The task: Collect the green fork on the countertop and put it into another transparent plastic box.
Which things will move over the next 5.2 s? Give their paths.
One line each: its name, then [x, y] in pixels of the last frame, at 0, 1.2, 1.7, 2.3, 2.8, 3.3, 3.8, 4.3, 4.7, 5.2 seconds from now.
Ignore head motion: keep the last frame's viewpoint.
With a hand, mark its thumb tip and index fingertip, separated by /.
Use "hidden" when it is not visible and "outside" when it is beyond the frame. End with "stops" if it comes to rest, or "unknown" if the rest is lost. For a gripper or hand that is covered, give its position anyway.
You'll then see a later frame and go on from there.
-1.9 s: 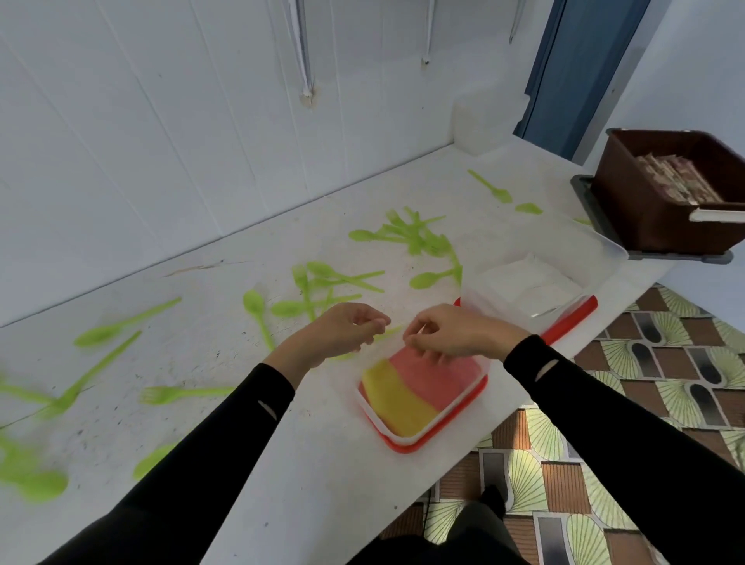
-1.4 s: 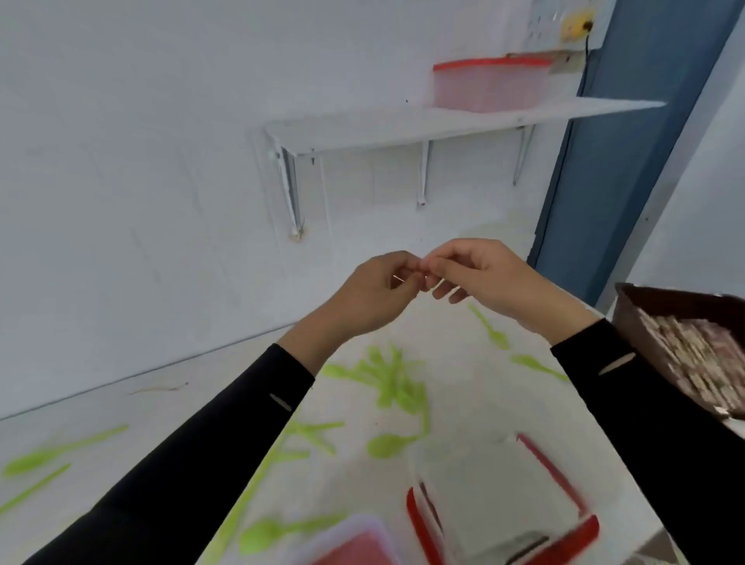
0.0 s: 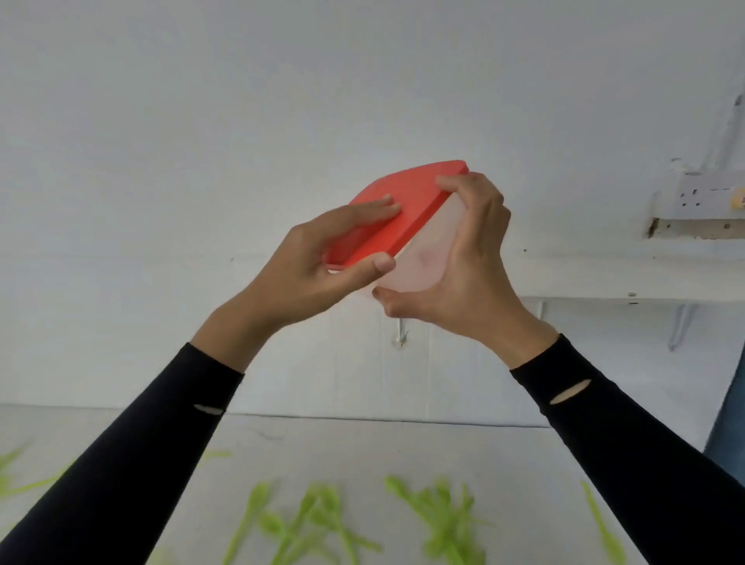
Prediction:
transparent plastic box with red lid: [402, 227] outside outside stops
bunch of green plastic spoons: hidden hidden hidden hidden [394, 469] [390, 477] [394, 474] [412, 478] [425, 502] [227, 500]
left hand: [391, 249]/[397, 207] outside [316, 527]/[327, 526] outside [387, 446]/[392, 446] [403, 484]/[373, 471] [387, 478]/[381, 467] [422, 434]/[422, 447] [425, 454]/[425, 459] [262, 460]/[254, 466]
right hand: [377, 292]/[438, 181] outside outside [580, 564]/outside [495, 532]/[468, 524] [499, 515]/[488, 512] [492, 561]/outside [482, 532]/[494, 543] [428, 489]/[424, 518] [341, 505]/[335, 512]

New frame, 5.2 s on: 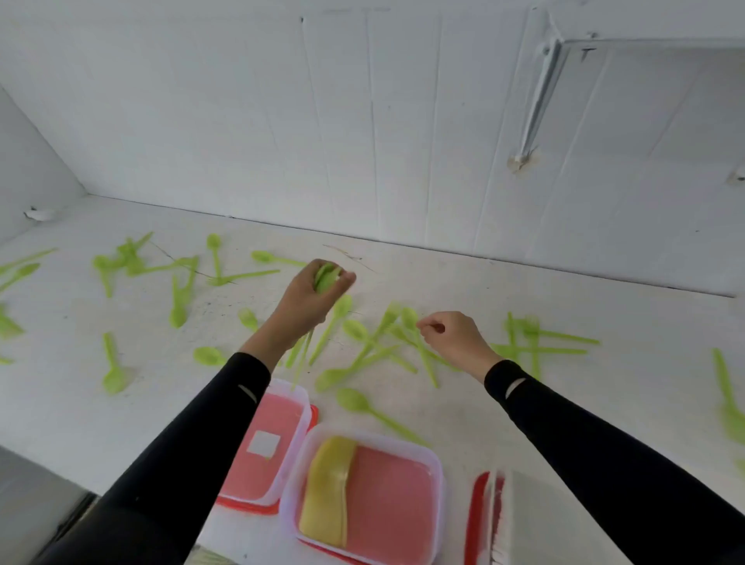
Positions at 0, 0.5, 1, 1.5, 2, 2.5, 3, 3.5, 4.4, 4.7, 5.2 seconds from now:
bunch of green plastic spoons: [317, 305] [330, 312] [328, 301] [281, 281] [155, 315] [53, 331] [123, 322] [152, 313] [200, 261] [247, 232] [346, 311]
bunch of green plastic spoons: hidden [406, 307] [362, 315] [360, 363] [340, 366] [223, 333] [195, 322] [233, 248] [262, 247] [327, 255] [424, 299]
left hand: [350, 274]/[342, 279] [341, 305]/[334, 304] [337, 289]/[330, 287] [300, 246]/[297, 245] [117, 248]/[138, 262] [86, 312]/[88, 312] [138, 321]/[166, 307] [167, 321]/[180, 313] [217, 257]/[206, 250] [251, 238]/[249, 235] [398, 292]/[386, 300]
right hand: [427, 328]/[420, 332] [416, 324]/[418, 310] [372, 325]/[371, 313] [356, 378]/[369, 357] [347, 381]/[367, 376] [222, 355]/[239, 344] [195, 336]/[207, 334] [233, 256]/[239, 250] [257, 254]/[266, 263] [318, 262]/[318, 275] [402, 290]/[399, 299]

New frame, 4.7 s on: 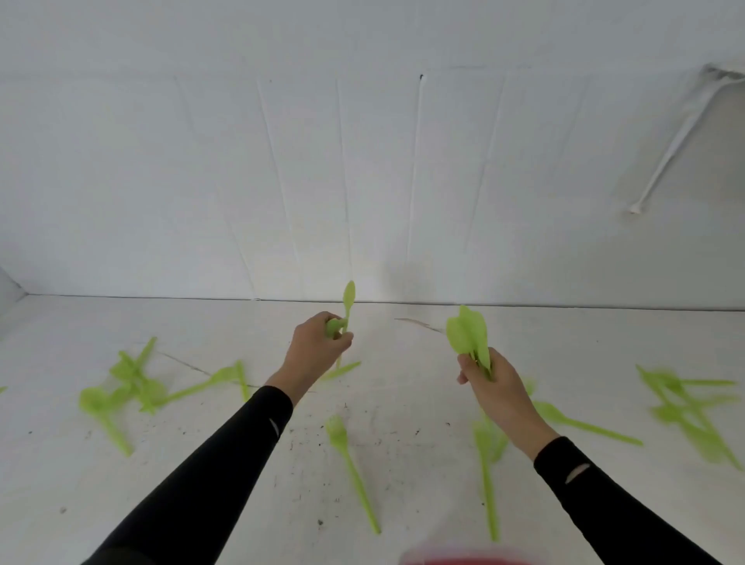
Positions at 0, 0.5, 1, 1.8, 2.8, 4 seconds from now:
bunch of green plastic spoons: [339, 326] [558, 421] [576, 427] [580, 450] [584, 459] [587, 454]
bunch of green plastic spoons: [473, 344] [658, 390] [611, 409] [617, 411] [612, 402] hidden
left hand: [348, 333]/[341, 329] [623, 386]/[592, 395] [548, 370]/[555, 381] [550, 380]/[554, 378] [563, 381]/[554, 383] [571, 382]/[556, 382]
right hand: [463, 355]/[465, 371] [620, 382]/[617, 393] [588, 416]/[586, 430] [598, 401]/[584, 409] [603, 400]/[601, 398] [576, 413]/[553, 402]

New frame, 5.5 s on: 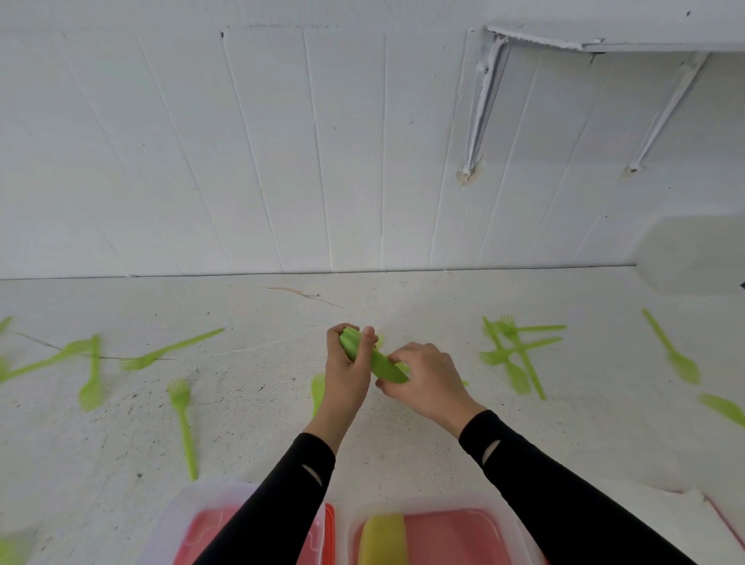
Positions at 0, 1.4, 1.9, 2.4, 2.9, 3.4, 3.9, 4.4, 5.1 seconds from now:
bunch of green plastic spoons: [376, 358] [272, 559] outside stops
left hand: [368, 327]/[361, 328] [183, 499]/[199, 488] [18, 487]/[56, 482] outside outside outside outside outside outside
right hand: [375, 377]/[381, 363] outside/[275, 563] [87, 493]/[74, 499] outside outside outside outside outside outside

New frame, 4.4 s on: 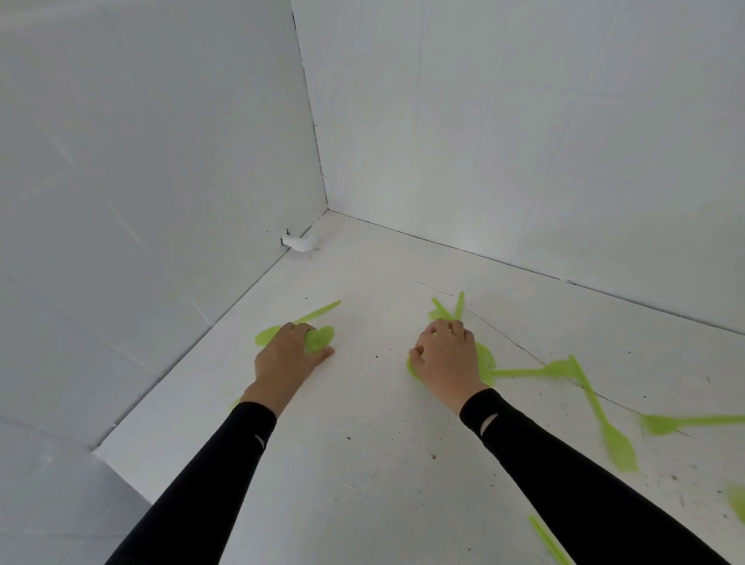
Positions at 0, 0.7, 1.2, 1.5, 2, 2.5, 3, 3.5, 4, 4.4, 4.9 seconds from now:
small bunch of green plastic spoons: [312, 341] [268, 324] [382, 311] [605, 394] [552, 460] [425, 448] [703, 485] outside outside outside outside
left hand: [332, 345]/[311, 332] [284, 330]/[262, 331] [368, 321]/[385, 307] [647, 377]/[644, 372] [566, 395]/[576, 391] [432, 369]/[434, 382] [718, 382]/[678, 381] outside outside outside outside
right hand: [416, 346]/[422, 346] [461, 349]/[441, 329] [506, 323]/[499, 313] [624, 383]/[621, 390] [594, 411]/[557, 405] [544, 396]/[525, 372] outside outside outside outside outside

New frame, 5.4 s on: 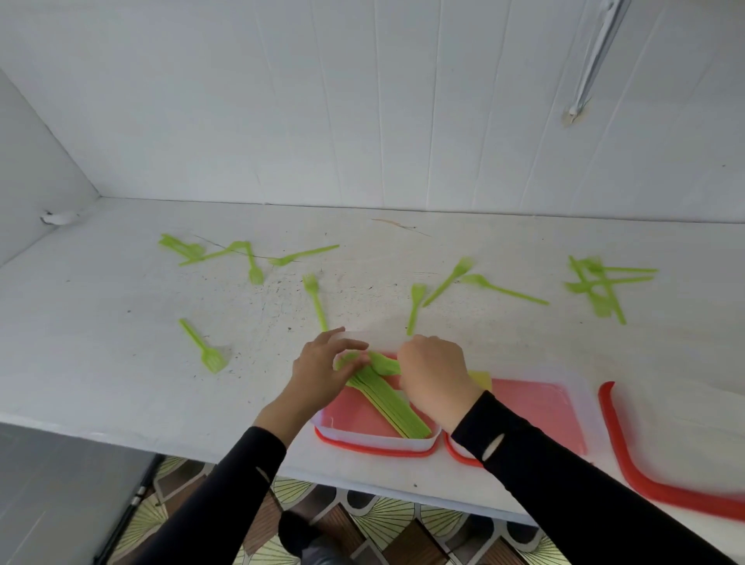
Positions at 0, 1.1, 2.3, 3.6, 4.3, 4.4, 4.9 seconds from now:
small bunch of green plastic spoons: [378, 365] [388, 393] [369, 362] hidden hidden hidden hidden
left hand: [370, 354]/[370, 348] [367, 359]/[372, 353] [564, 280]/[564, 282] outside outside outside [619, 275]/[599, 260]
right hand: [405, 363]/[406, 362] [394, 398]/[405, 384] [575, 286]/[571, 296] outside outside outside outside

